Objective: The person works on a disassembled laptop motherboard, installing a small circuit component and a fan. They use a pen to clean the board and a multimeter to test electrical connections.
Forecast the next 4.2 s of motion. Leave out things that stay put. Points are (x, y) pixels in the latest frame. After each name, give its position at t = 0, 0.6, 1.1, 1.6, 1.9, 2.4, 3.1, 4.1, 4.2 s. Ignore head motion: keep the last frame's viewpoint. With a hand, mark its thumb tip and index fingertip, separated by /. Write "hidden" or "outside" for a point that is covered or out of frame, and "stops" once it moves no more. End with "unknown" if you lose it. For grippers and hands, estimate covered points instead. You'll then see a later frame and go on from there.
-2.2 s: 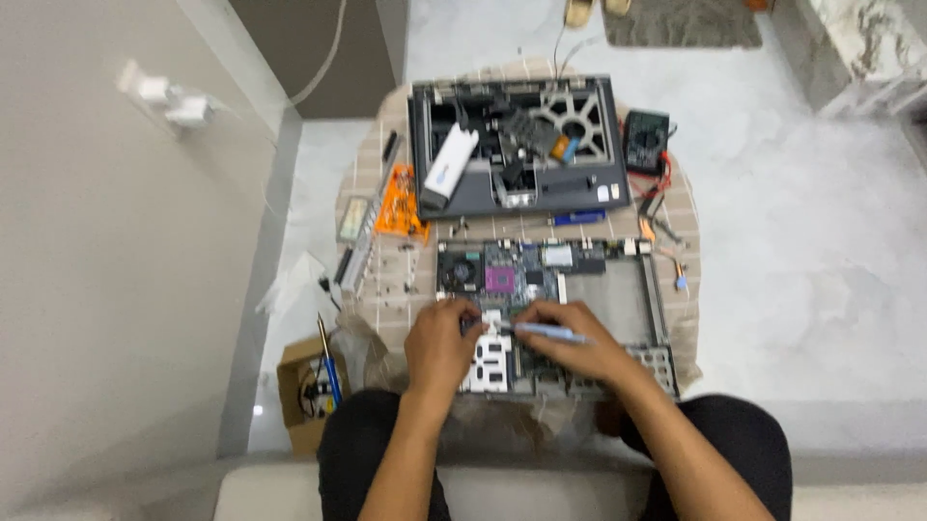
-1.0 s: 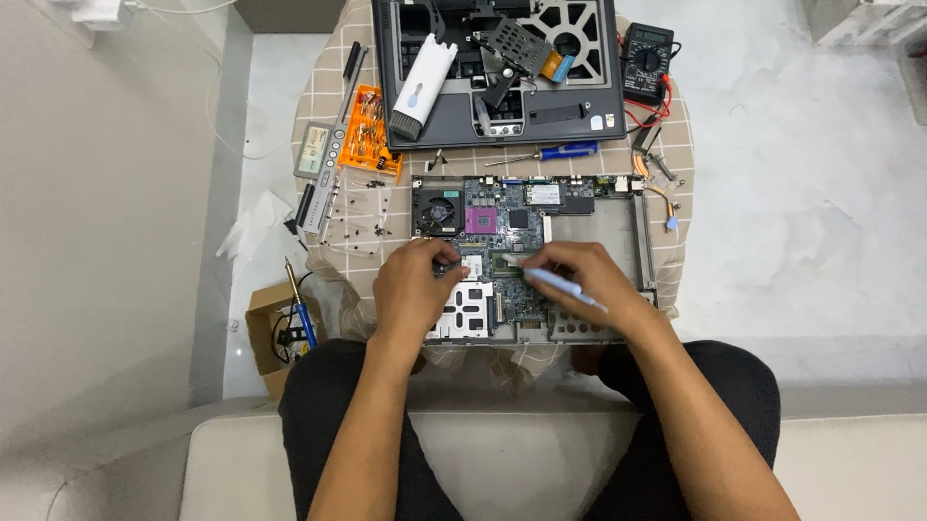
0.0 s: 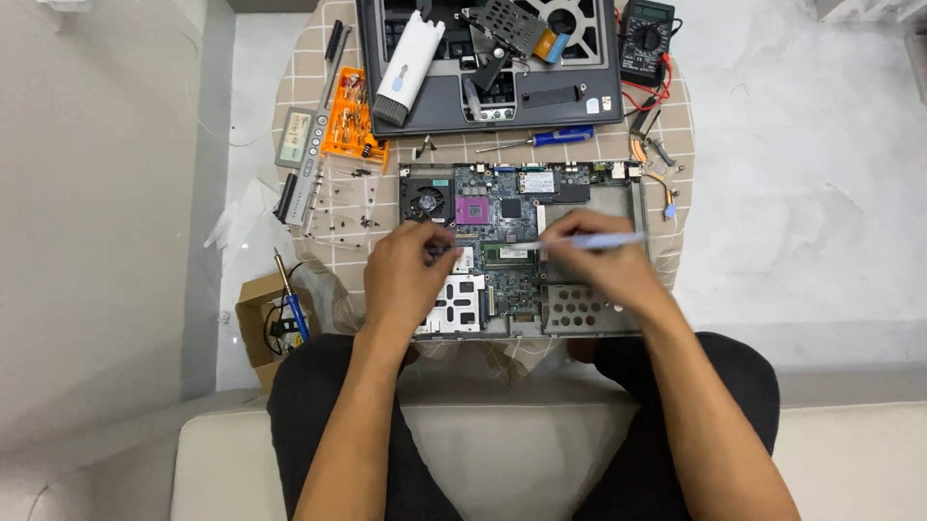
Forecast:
light blue cleaning pen: (587, 242) (586, 223) (555, 251) (552, 247) (554, 248) (552, 248) (551, 244) (570, 244) (571, 243)
left hand: (456, 258)/(452, 246) (461, 226)/(463, 222) (472, 257)/(476, 242) stops
right hand: (543, 245)/(541, 247) (596, 213)/(569, 185) (516, 249)/(513, 248) (515, 239)/(517, 251) (515, 241)/(515, 252) (513, 242)/(513, 256) (512, 238)/(512, 253) (531, 239)/(530, 254) (528, 239)/(528, 253)

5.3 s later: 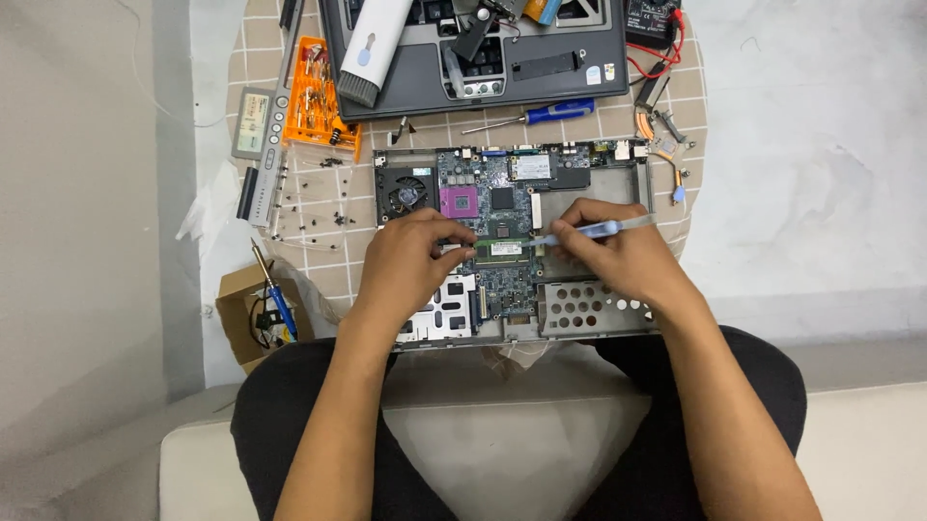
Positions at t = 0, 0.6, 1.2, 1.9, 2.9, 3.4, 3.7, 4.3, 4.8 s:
light blue cleaning pen: (594, 230) (579, 231) (575, 231) (573, 234) (591, 234) (600, 236) (598, 233) (591, 239) (584, 236)
left hand: (465, 256)/(474, 241) (476, 257)/(477, 243) (490, 260)/(489, 240) stops
right hand: (556, 230)/(557, 244) (537, 228)/(536, 244) (528, 234)/(527, 246) (530, 231)/(528, 245) (549, 231)/(552, 243) (555, 235)/(560, 249) (556, 230)/(559, 246) (547, 236)/(552, 250) (539, 235)/(547, 246)

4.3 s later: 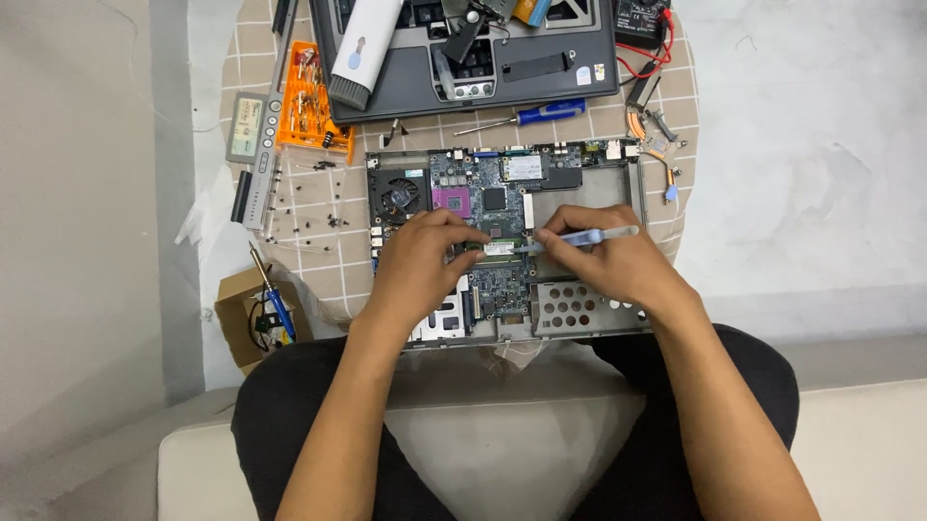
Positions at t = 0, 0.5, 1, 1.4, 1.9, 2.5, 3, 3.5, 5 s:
light blue cleaning pen: (581, 239) (574, 235) (566, 242) (585, 251) (589, 254) (587, 255) (564, 276) (555, 290) (560, 290)
left hand: (477, 256)/(484, 244) (477, 257)/(484, 244) (478, 256)/(485, 243) (478, 255)/(486, 242) (476, 257)/(483, 245) (477, 256)/(484, 243) (475, 286)/(482, 253) (480, 325)/(478, 308) (482, 322)/(479, 307)
right hand: (538, 236)/(543, 250) (530, 235)/(538, 246) (523, 240)/(527, 256) (537, 257)/(547, 270) (545, 261)/(551, 274) (545, 264)/(550, 275) (518, 286)/(530, 296) (512, 292)/(518, 305) (516, 297)/(526, 305)

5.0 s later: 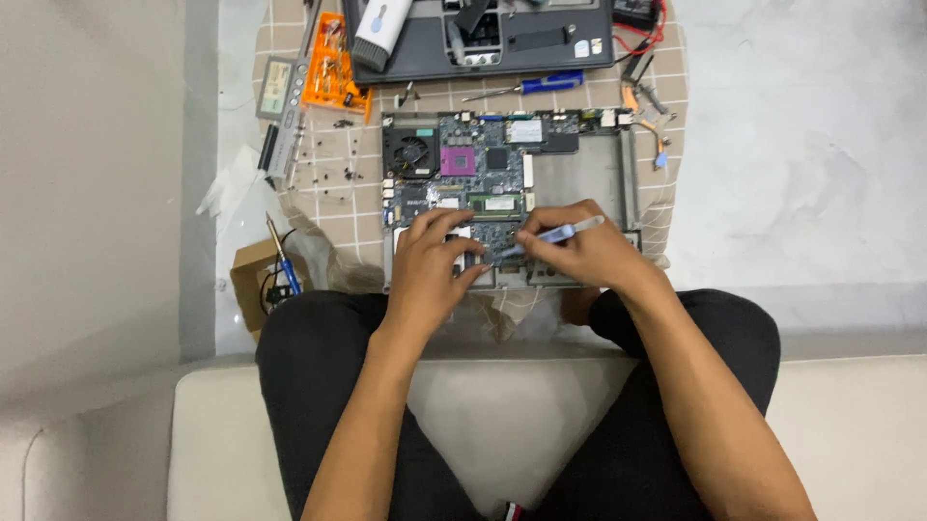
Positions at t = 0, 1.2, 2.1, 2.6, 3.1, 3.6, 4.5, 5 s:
light blue cleaning pen: (555, 234) (548, 154) (498, 163) (509, 147) (516, 125) (523, 154) (578, 111) (615, 120)
white cleaning brush: (381, 25) (381, 25) (381, 25) (381, 25) (381, 25) (381, 25) (391, 7) (479, 88)
left hand: (483, 269)/(480, 255) (513, 176)/(503, 172) (485, 159)/(479, 152) (474, 133)/(470, 120) (527, 162)/(530, 121) (518, 173)/(521, 150) (397, 31)/outside (482, 125)/(444, 59)
right hand: (514, 240)/(523, 249) (594, 129)/(567, 128) (519, 176)/(506, 141) (520, 165)/(509, 145) (531, 134)/(502, 146) (527, 139)/(508, 155) (578, 117)/(561, 119) (579, 130)/(582, 119)

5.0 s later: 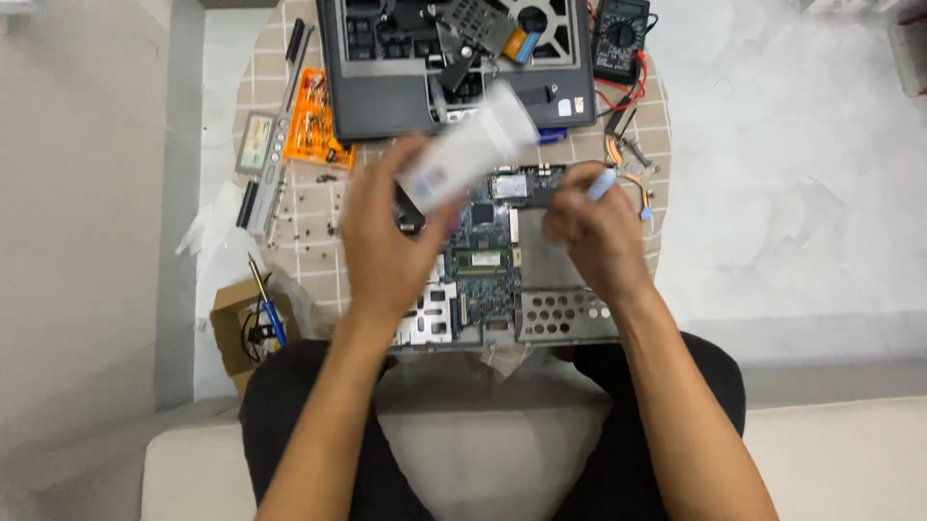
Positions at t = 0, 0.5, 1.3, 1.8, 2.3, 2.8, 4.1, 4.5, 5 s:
light blue cleaning pen: (598, 188) (539, 316) (521, 290) (525, 266) (468, 238) (428, 237) (524, 181) (624, 182) (506, 235)
white cleaning brush: (461, 153) (517, 296) (508, 269) (509, 244) (452, 217) (410, 220) (515, 166) (613, 163) (487, 224)
left hand: (463, 196)/(423, 137) (459, 350)/(428, 277) (460, 355)/(425, 277) (458, 360)/(399, 274) (461, 363)/(385, 266) (462, 361)/(355, 259) (465, 360)/(420, 276) stops
right hand: (563, 197)/(565, 186) (507, 317)/(536, 316) (483, 296)/(514, 278) (500, 273)/(520, 263) (456, 242)/(474, 233) (399, 252)/(418, 236) (522, 202)/(529, 183) (624, 189)/(630, 177) (487, 254)/(486, 238)

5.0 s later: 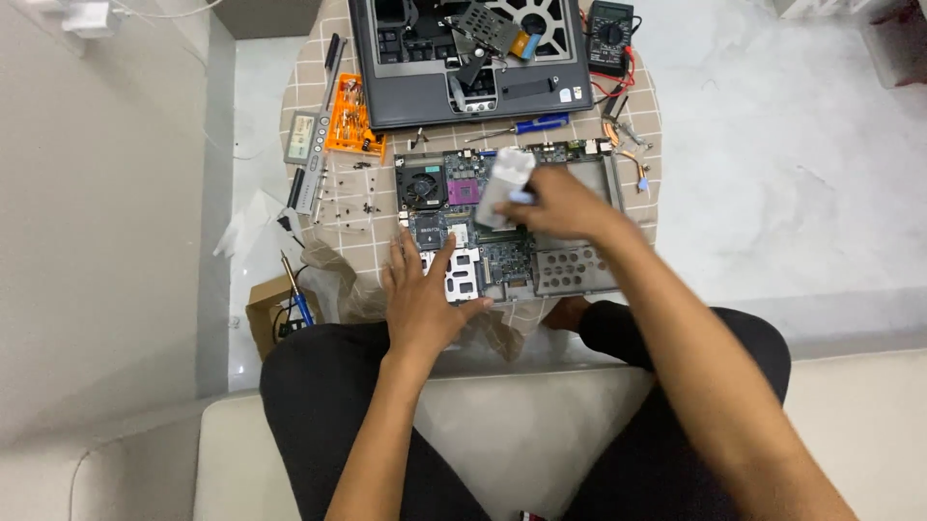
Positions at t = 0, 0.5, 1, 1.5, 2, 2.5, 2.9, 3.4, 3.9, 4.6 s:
light blue cleaning pen: (521, 197) (541, 236) (541, 247) (517, 271) (482, 282) (567, 278) (596, 220) (582, 194) (592, 203) (628, 201)
white cleaning brush: (504, 188) (529, 218) (526, 228) (498, 253) (461, 271) (547, 263) (581, 204) (562, 190) (584, 182) (599, 189)
left hand: (492, 304)/(449, 235) (489, 302)/(448, 234) (486, 303)/(447, 234) (483, 310)/(447, 233) (457, 317)/(437, 220) (455, 311)/(432, 235) (455, 311)/(432, 238) (446, 312)/(432, 237) (446, 313)/(431, 238) (484, 324)/(431, 233)
right hand: (506, 212)/(504, 202) (536, 243)/(541, 235) (538, 254)/(548, 247) (493, 277)/(506, 275) (465, 297)/(478, 289) (540, 287)/(554, 285) (567, 231)/(586, 226) (567, 216)/(576, 207) (586, 213)/(596, 205) (583, 200)/(597, 226)

